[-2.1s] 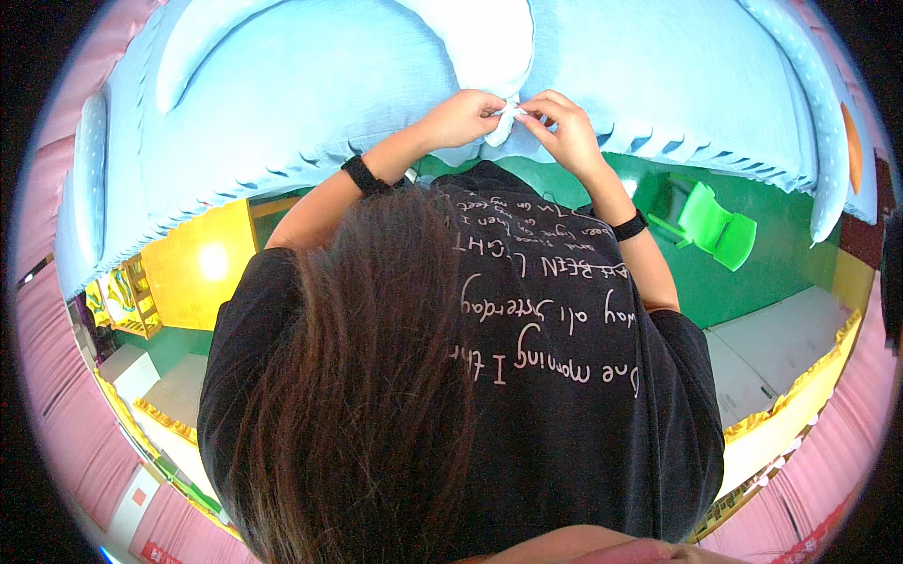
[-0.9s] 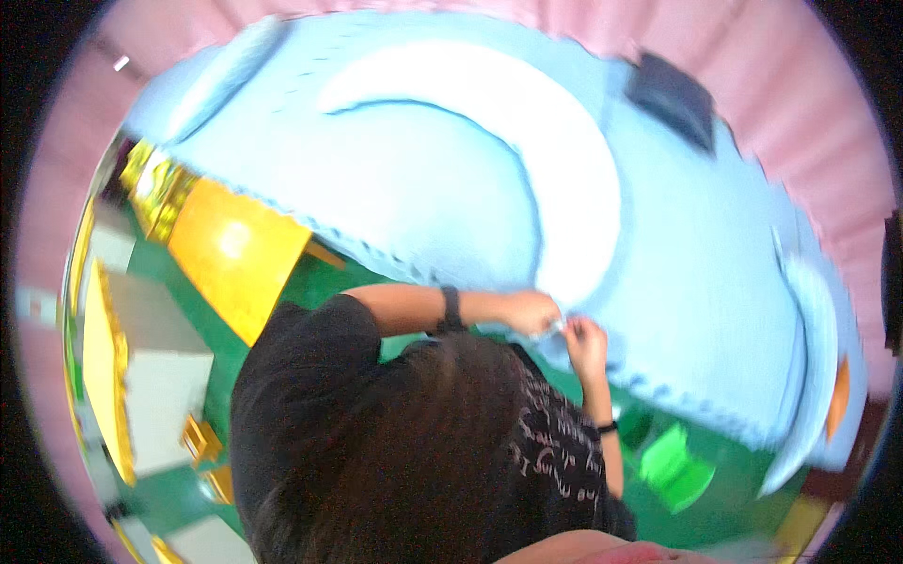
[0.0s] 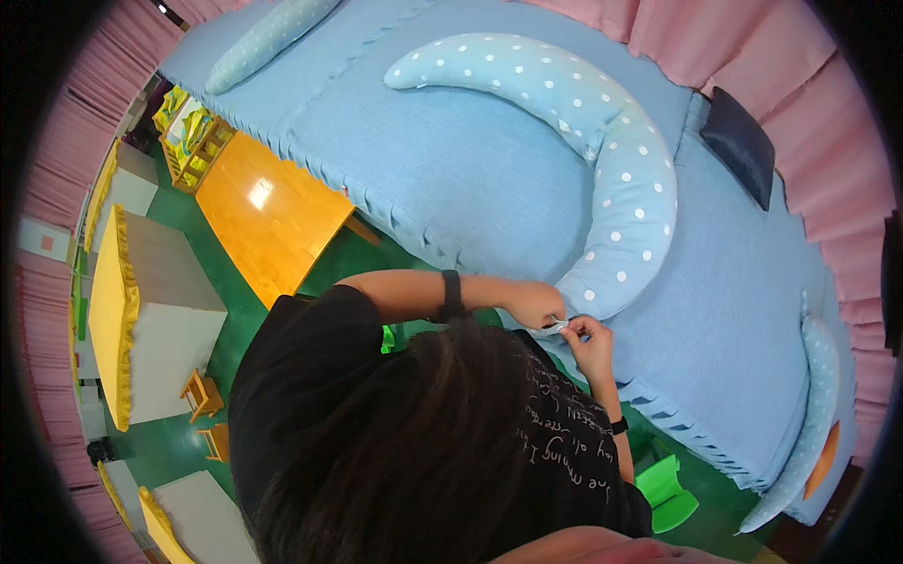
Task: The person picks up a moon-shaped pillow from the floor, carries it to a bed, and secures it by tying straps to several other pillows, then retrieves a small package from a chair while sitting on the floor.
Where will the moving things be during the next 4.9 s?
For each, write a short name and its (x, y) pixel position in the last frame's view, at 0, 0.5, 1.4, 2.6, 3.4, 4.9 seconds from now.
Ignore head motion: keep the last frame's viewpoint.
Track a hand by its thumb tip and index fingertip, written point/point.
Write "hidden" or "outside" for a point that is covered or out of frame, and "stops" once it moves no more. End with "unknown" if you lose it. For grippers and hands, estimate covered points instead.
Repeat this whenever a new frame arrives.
blue polka-dot crescent pillow: (610, 120) (572, 94) (554, 105) (368, 47) outside (327, 35)
left hand: (548, 322)/(546, 319) (485, 260)/(484, 261) (386, 264)/(390, 268) (280, 204)/(292, 207) (184, 105)/(192, 95) (251, 187)/(255, 184)
right hand: (564, 329)/(571, 330) (650, 276)/(655, 275) (613, 162)/(612, 167) (435, 50)/(435, 44) outside (328, 45)/(340, 36)

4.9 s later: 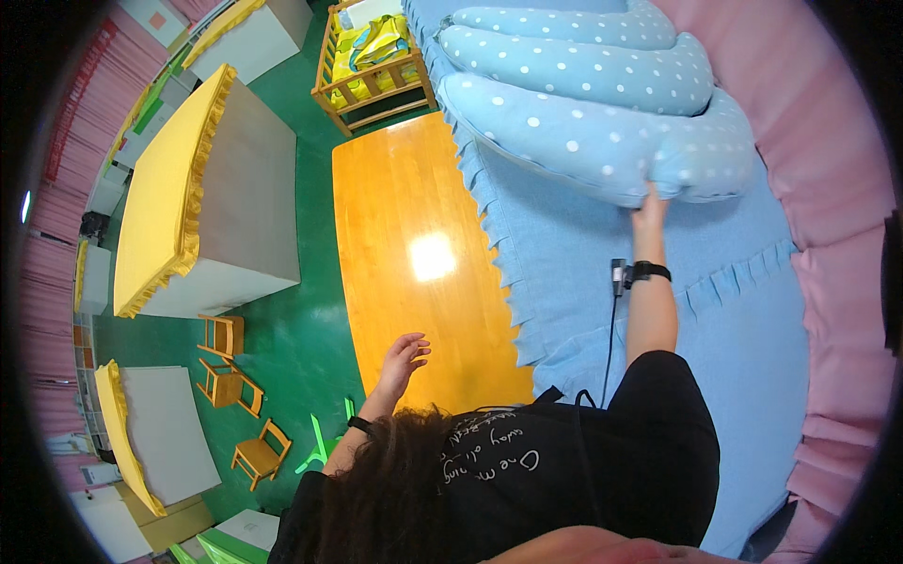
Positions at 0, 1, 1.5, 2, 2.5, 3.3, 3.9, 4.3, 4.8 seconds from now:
blue polka-dot crescent pillow: (649, 152) (768, 374) stops
left hand: (417, 345)/(424, 337) (444, 416)/(452, 409) (572, 501)/(580, 499) (619, 560)/(623, 559) outside outside outside outside outside
right hand: (644, 181)/(661, 173) (707, 423)/(706, 411) outside outside outside outside outside outside outside

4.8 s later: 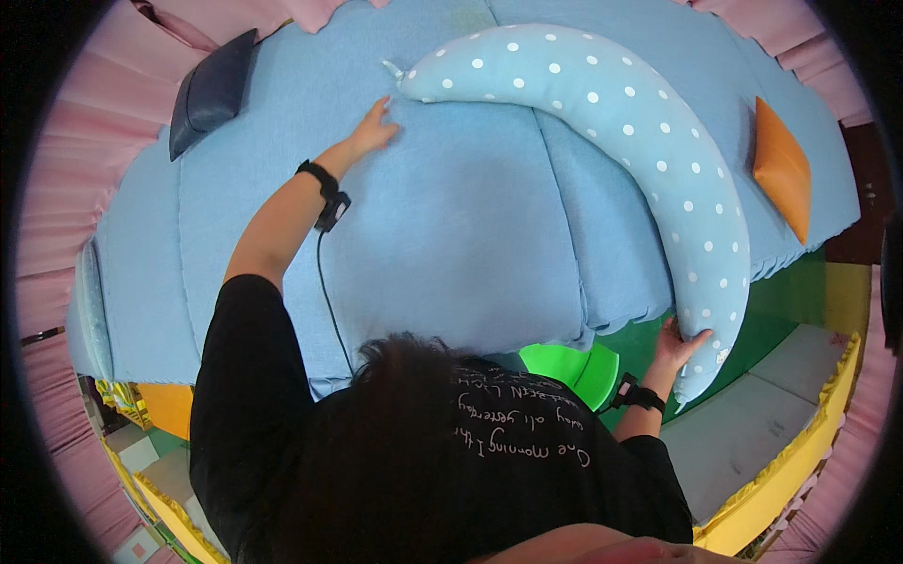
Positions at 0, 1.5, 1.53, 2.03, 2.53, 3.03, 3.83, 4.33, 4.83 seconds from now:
blue polka-dot crescent pillow: (642, 120) (496, 187) (487, 163) (453, 278) (448, 366) (458, 391) (442, 354) (443, 321) (441, 318)
left hand: (398, 125)/(390, 98) (421, 365)/(403, 355) (428, 365)/(410, 354) (474, 404)/(480, 387) (489, 440)/(490, 441) (482, 402)/(487, 391) (469, 403)/(477, 398) (479, 405)/(483, 397) (481, 403)/(479, 390)
right hand: (710, 330)/(693, 316) (700, 209)/(684, 188) (689, 214)/(671, 194) (495, 384)/(487, 371) (503, 428)/(496, 422) (506, 447)/(504, 444) (491, 412)/(487, 403) (494, 398)/(494, 390) (487, 396)/(482, 399)

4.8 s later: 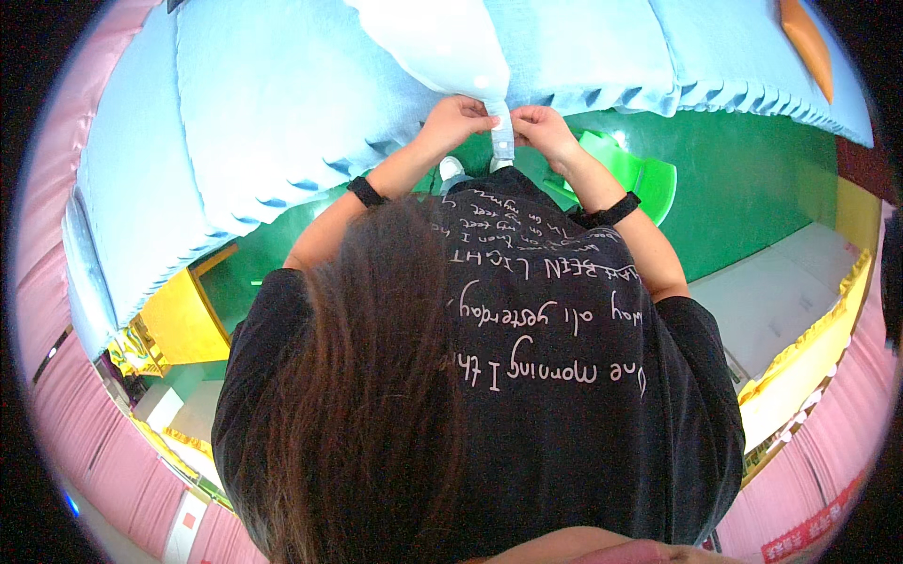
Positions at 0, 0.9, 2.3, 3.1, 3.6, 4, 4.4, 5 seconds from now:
blue polka-dot crescent pillow: (430, 25) (434, 29) outside (156, 263) (113, 314) (98, 318) (96, 311) (89, 305)
left hand: (499, 119)/(494, 116) (498, 128)/(485, 134) (369, 295)/(377, 281) (297, 389)/(302, 374) (261, 384)/(241, 371) (198, 382)/(189, 377) (170, 370)/(165, 365) (133, 353)/(130, 349)
right hand: (506, 117)/(500, 127) (499, 121)/(498, 131) outside (164, 116)/(183, 91) (99, 253)/(86, 234) (84, 263)/(74, 254) (87, 260)/(83, 262) (70, 265)/(63, 259)

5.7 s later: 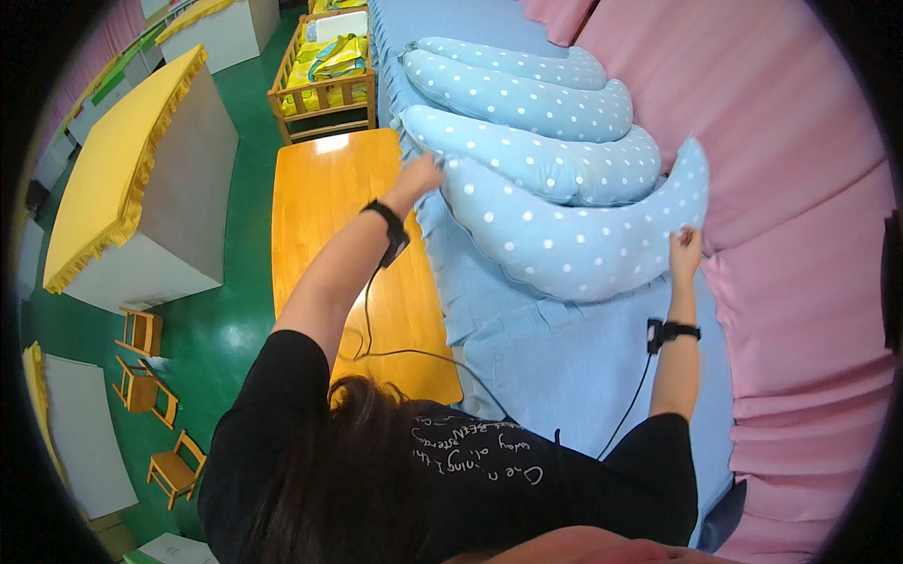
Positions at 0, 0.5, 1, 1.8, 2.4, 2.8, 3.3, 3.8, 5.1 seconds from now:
blue polka-dot crescent pillow: (607, 251) (610, 246) (616, 249) (518, 245) hidden hidden hidden hidden hidden
left hand: (444, 172)/(433, 159) (488, 198)/(474, 200) (430, 229)/(433, 224) (279, 507)/(277, 499) outside outside outside outside outside
right hand: (672, 233)/(683, 229) (636, 259)/(649, 267) (624, 270)/(644, 274) (424, 258)/(443, 233) outside/(235, 552) outside outside unknown

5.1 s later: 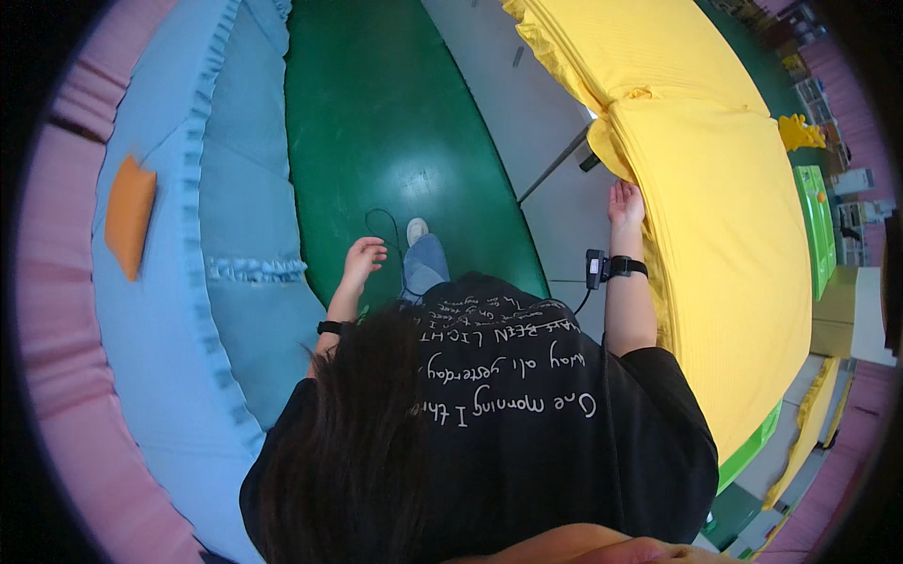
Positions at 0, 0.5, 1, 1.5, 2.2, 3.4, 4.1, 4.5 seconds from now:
left hand: (375, 247)/(382, 242) (340, 132)/(345, 130) (347, 90)/(352, 89) (289, 48)/(292, 46) (283, 10)/(286, 8) outside outside outside
right hand: (631, 180)/(627, 178) (603, 188)/(602, 189) (573, 169)/(566, 164) outside outside outside outside outside

